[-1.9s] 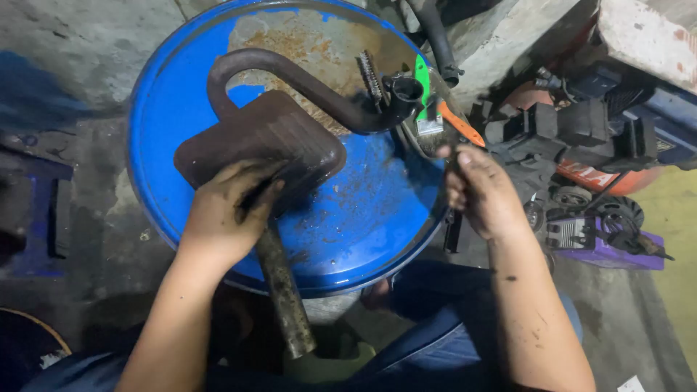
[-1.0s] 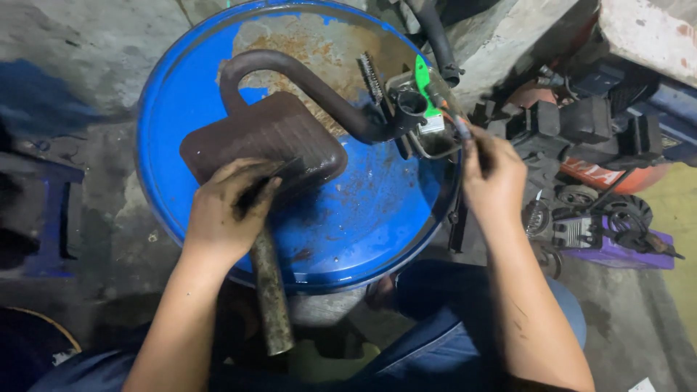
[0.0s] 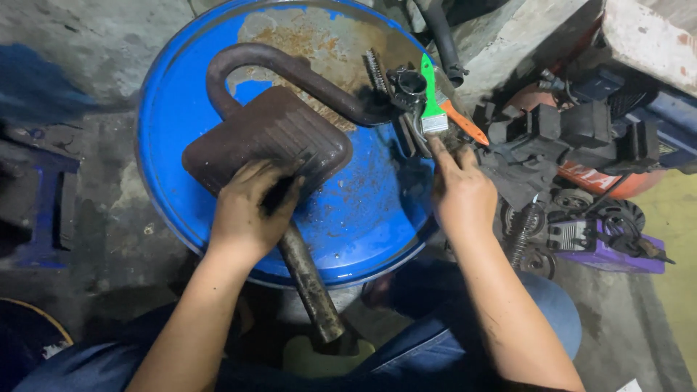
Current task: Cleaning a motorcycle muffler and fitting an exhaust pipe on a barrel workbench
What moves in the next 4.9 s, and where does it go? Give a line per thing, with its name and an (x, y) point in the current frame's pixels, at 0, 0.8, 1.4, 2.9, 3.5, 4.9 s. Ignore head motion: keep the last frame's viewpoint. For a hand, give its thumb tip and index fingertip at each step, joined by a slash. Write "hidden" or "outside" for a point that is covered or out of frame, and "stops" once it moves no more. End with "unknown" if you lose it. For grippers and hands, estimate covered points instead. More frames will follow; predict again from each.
small black wire brush: (425, 133) (423, 128) (407, 143) (423, 125) (397, 152) (433, 147)
right hand: (440, 171)/(430, 140) (434, 167)/(427, 138) (420, 174)/(412, 151) (433, 160)/(432, 133) (417, 173)/(411, 160) (456, 168)/(457, 149)

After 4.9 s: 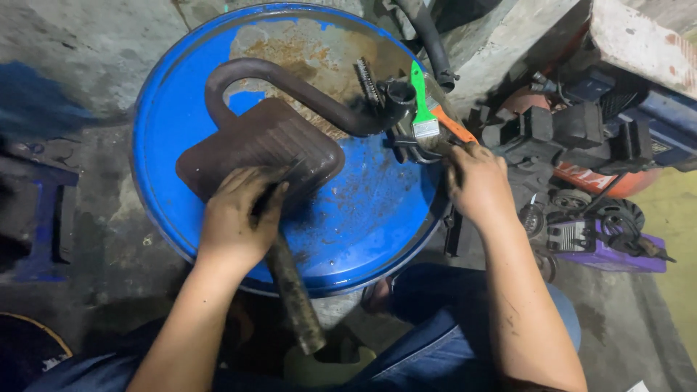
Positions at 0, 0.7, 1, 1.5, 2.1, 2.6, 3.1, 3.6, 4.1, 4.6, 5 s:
small black wire brush: (426, 151) (426, 143) (448, 133) (439, 158) (431, 165) (431, 162) (429, 162) (419, 161) stops
left hand: (288, 185)/(287, 177) (252, 193)/(254, 180) (256, 187)/(254, 179) (276, 197)/(263, 177) (280, 206)/(270, 183) (278, 206)/(272, 183) (276, 207)/(271, 184) (279, 207)/(269, 186) stops
right hand: (449, 172)/(449, 153) (431, 155)/(428, 145) (460, 144)/(459, 137) (452, 165)/(456, 159) (448, 176)/(449, 169) (450, 175)/(451, 165) (446, 173)/(446, 166) (433, 174)/(433, 171) (434, 176)/(432, 170) (439, 173)/(436, 168) (434, 174)/(430, 173)

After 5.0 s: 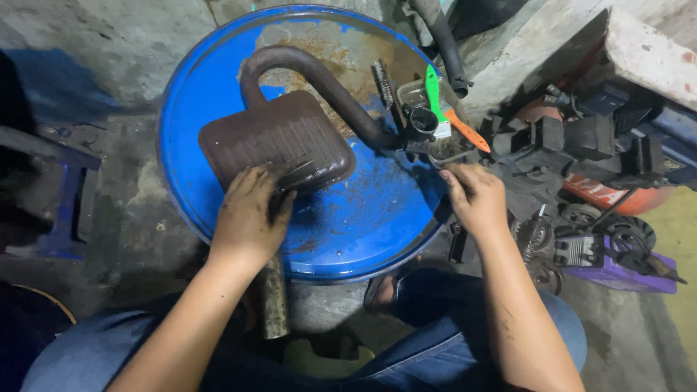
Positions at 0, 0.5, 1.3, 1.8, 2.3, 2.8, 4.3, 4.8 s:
small black wire brush: (431, 161) (433, 164) (429, 168) (441, 164) (434, 165) (469, 148) (441, 163) (444, 162)
right hand: (445, 173)/(442, 172) (448, 178)/(446, 172) (445, 181)/(443, 175) (455, 176)/(450, 172) (448, 178)/(443, 172) (476, 163)/(476, 151) (455, 170)/(459, 170) (457, 168)/(460, 169)

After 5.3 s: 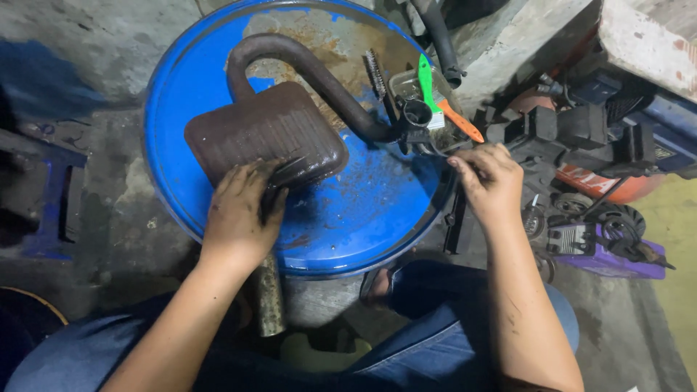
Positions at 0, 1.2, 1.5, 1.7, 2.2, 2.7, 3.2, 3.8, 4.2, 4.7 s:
rusty brown muffler with curved exhaust pipe: (269, 133) (272, 133) (271, 134) (273, 134) (282, 134) (283, 136) (295, 132) (292, 132) (297, 131) (291, 122)
small black wire brush: (439, 151) (433, 157) (456, 147) (453, 130) (442, 133) (453, 135) (433, 155) (449, 150) (442, 139) (441, 146)
left hand: (287, 193)/(278, 167) (286, 192)/(277, 165) (284, 191)/(277, 165) (283, 193)/(271, 161) (271, 202)/(255, 142) (244, 181)/(231, 119) (265, 198)/(250, 155) (379, 247)/(370, 200) (377, 238)/(363, 198) (352, 230)/(342, 188)
right hand: (452, 158)/(452, 159) (447, 165)/(450, 167) (468, 153)/(458, 158) (466, 151)/(463, 130) (450, 152)/(446, 133) (469, 149)/(466, 147) (445, 169)/(445, 163) (455, 164)/(452, 146) (438, 160)/(436, 135) (448, 153)/(447, 145)

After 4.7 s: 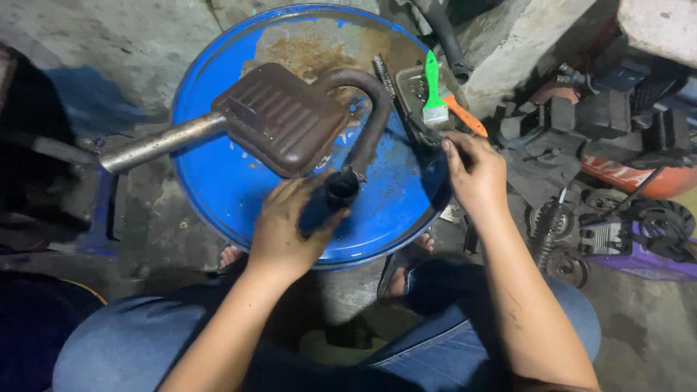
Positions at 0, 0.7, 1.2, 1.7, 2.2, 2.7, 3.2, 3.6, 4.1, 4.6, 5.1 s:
rusty brown muffler with curved exhaust pipe: (283, 118) (265, 123) stops
small black wire brush: (437, 137) (399, 195) (370, 225) (368, 225) (371, 225) (378, 225) (369, 224) (367, 224) (360, 229) stops
left hand: (343, 215)/(332, 176) (330, 229)/(327, 191) (316, 219)/(324, 193) (320, 221)/(326, 195) (321, 222)/(325, 193) (322, 222)/(324, 193) (327, 222)/(326, 194) (326, 222)/(326, 194) (323, 220)/(326, 194) (325, 220)/(326, 194) (319, 214)/(325, 192)
right hand: (444, 144)/(443, 136) (406, 198)/(410, 200) (374, 230)/(385, 226) (374, 230)/(387, 227) (375, 232)/(388, 229) (382, 230)/(393, 226) (374, 228)/(383, 224) (372, 230)/(375, 222) (368, 237)/(369, 227) stops

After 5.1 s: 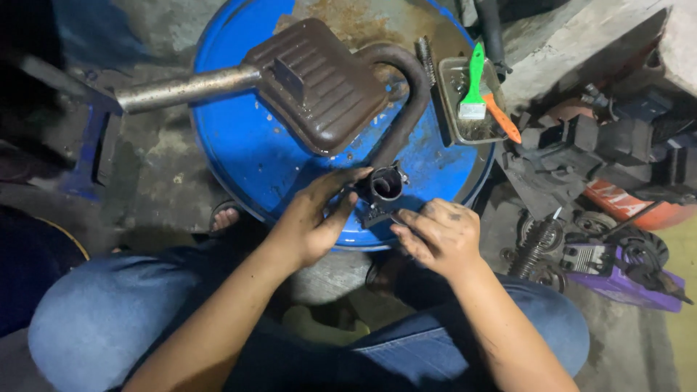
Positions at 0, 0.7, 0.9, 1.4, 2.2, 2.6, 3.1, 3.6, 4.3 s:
rusty brown muffler with curved exhaust pipe: (317, 85) (317, 87) (318, 85) (321, 86) (318, 78) (325, 71) (327, 63) stops
small black wire brush: (390, 217) (392, 217) (396, 216) (415, 214) (465, 119) (455, 123) (429, 156) (421, 150) (416, 156)
left hand: (357, 194)/(367, 173) (358, 194)/(372, 173) (363, 197)/(372, 174) (364, 187)/(373, 164) (389, 211)/(387, 157) (387, 211)/(386, 166) (394, 205)/(391, 161) stops
right hand: (399, 227)/(399, 217) (398, 225)/(397, 217) (400, 223)/(398, 215) (417, 217)/(417, 214) (463, 121)/(465, 120) (467, 130)/(466, 120) (432, 157)/(425, 152) (427, 148)/(426, 145) (423, 158)/(419, 155)

